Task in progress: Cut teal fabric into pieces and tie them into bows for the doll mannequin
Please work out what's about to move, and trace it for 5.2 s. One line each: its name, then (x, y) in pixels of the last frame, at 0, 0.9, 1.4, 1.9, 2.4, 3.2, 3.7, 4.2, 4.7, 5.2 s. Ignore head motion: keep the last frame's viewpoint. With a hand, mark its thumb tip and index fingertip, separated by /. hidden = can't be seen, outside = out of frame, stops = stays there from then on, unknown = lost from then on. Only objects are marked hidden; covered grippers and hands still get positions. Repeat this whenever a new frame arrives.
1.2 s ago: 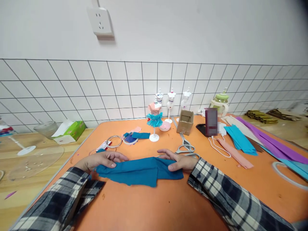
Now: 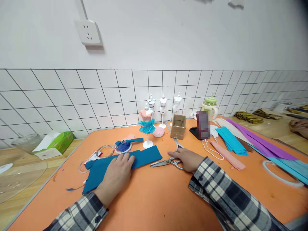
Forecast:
large teal fabric sheet: (126, 160) (111, 159) (109, 164) (117, 161) (120, 165) (121, 164) (120, 163) (121, 164) (123, 166) (125, 166)
silver metal scissors: (172, 161) (157, 180) (163, 169) (162, 180) (161, 177) (161, 177) (160, 175) (161, 166) (159, 169) (157, 169)
left hand: (126, 166)/(132, 163) (128, 159)/(130, 154) (138, 168)/(136, 167) (137, 164)/(138, 164) (142, 167)/(142, 168) (143, 168)/(143, 169) (127, 153)/(128, 154) unknown
right hand: (182, 166)/(169, 154) (152, 180)/(153, 180) (163, 181)/(156, 167) (156, 165)/(155, 181) (157, 165)/(155, 178) (156, 166)/(154, 178) (161, 171)/(150, 179) (166, 172)/(154, 172) (164, 176)/(155, 176) (156, 184)/(154, 177)

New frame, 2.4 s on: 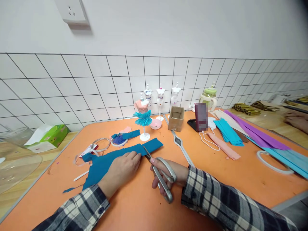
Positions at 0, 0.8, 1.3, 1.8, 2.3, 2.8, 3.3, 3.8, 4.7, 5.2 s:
large teal fabric sheet: (116, 157) (117, 156) (115, 156) (116, 157) (118, 158) (120, 158) (121, 159) (122, 159) (120, 156) (122, 158)
silver metal scissors: (156, 168) (156, 168) (154, 167) (156, 158) (153, 161) (151, 161) stops
left hand: (138, 159)/(138, 159) (139, 160)/(139, 161) (122, 145)/(123, 146) unknown
right hand: (153, 156)/(151, 169) (151, 157)/(150, 169) (156, 163)/(146, 170) (162, 163)/(149, 163) (159, 167)/(151, 167) (151, 175)/(150, 168) (149, 182)/(148, 169) (148, 175)/(150, 169) (149, 173)/(148, 163) (149, 176)/(149, 166)

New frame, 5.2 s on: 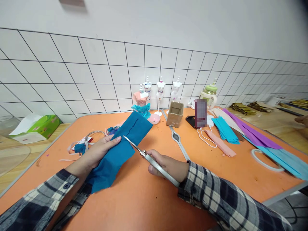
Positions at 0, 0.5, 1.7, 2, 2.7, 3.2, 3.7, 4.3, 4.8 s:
large teal fabric sheet: (118, 153) (122, 156) (118, 165) (118, 166) (118, 167) (118, 167) (111, 181) (98, 140) (137, 169)
left hand: (124, 137)/(126, 139) (129, 140)/(133, 139) (128, 138)/(130, 141) (130, 139)/(133, 142) (130, 141)/(134, 145) (131, 141)/(134, 145) (120, 156)/(115, 149) (86, 120)/(93, 119) (133, 155)/(134, 149)
right hand: (145, 171)/(145, 162) (144, 173)/(143, 159) (143, 169)/(144, 160) (148, 163)/(144, 163) (143, 166)/(144, 164) (143, 164)/(143, 163) (147, 157)/(143, 158) (152, 169)/(147, 159) (151, 163)/(148, 152)

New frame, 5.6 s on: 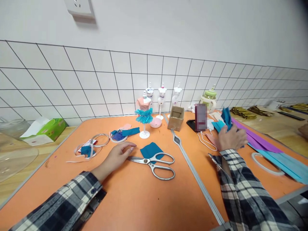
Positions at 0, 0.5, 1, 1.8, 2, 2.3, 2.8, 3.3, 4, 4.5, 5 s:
large teal fabric sheet: (227, 119) (220, 136) stops
small teal fabric piece: (152, 151) (152, 151) (152, 151) (137, 156) (138, 155) (136, 144) (136, 145) (139, 146) (146, 149) (144, 146) (145, 144)
silver metal scissors: (152, 163) (151, 162) (154, 164) (166, 156) (176, 146) (178, 146) (181, 148) stops
left hand: (135, 147)/(136, 147) (129, 141)/(132, 141) (134, 161)/(137, 162) (136, 157)/(138, 147) (136, 154)/(130, 153) (136, 145)/(133, 136) (139, 145)/(137, 142) (137, 146)/(138, 138) (143, 157)/(145, 154) (135, 146)/(137, 153) (141, 150)/(134, 155)
right hand: (224, 128)/(232, 125) (157, 166)/(155, 153) (163, 171)/(157, 161) (176, 157)/(167, 150) (182, 149)/(176, 143) (184, 149)/(178, 143) (138, 151)/(143, 144) (153, 152)/(147, 137) (145, 147)/(146, 144) (149, 144)/(146, 142) (148, 144)/(146, 142)

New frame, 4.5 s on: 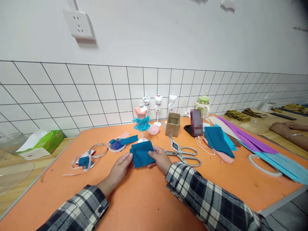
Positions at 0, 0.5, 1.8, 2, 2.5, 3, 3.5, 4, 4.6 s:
small teal fabric piece: (142, 154) (143, 152) (133, 166) (135, 161) (141, 163) (142, 154) (142, 151) (138, 154) (121, 145)
silver metal scissors: (179, 154) (179, 154) (179, 154) (179, 154) (179, 154) (179, 154) (179, 154) (176, 153) (167, 156)
left hand: (134, 154)/(135, 161) (139, 158)/(133, 164) (135, 154)/(134, 155) (130, 151)/(128, 150) (140, 162)/(141, 154) (136, 160)/(131, 158) (133, 152)/(133, 150) (132, 153)/(130, 152) (119, 148)/(115, 146)
right hand: (147, 152)/(145, 150) (147, 152)/(145, 149) (145, 157)/(140, 157) (140, 164)/(137, 162) (142, 162)/(142, 157) (154, 147)/(154, 148) (155, 145)/(155, 144) (176, 151)/(172, 144) (173, 165)/(171, 159)

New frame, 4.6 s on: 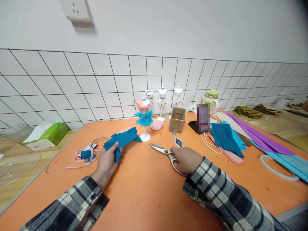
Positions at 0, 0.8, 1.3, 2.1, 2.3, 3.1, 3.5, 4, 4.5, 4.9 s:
small teal fabric piece: (122, 140) (130, 144) (135, 149) (135, 150) (134, 149) (135, 151) (135, 151) (135, 153) stops
silver metal scissors: (170, 153) (151, 172) (152, 170) (151, 167) (151, 168) (151, 166) stops
left hand: (120, 142)/(116, 141) (132, 147)/(130, 141) (136, 150)/(133, 144) (132, 145)/(134, 149) (131, 145)/(131, 147) (134, 146)/(136, 146) (133, 146)/(136, 146) (134, 147)/(136, 146) (135, 147)/(137, 148) (136, 148)/(138, 149)
right hand: (176, 162)/(174, 156) (148, 159)/(144, 175) (149, 159)/(145, 173) (147, 165)/(148, 173) (149, 162)/(147, 174) (148, 164)/(146, 172) (146, 168)/(148, 174) (149, 164)/(146, 174) (148, 166)/(146, 173) (147, 167)/(147, 174)

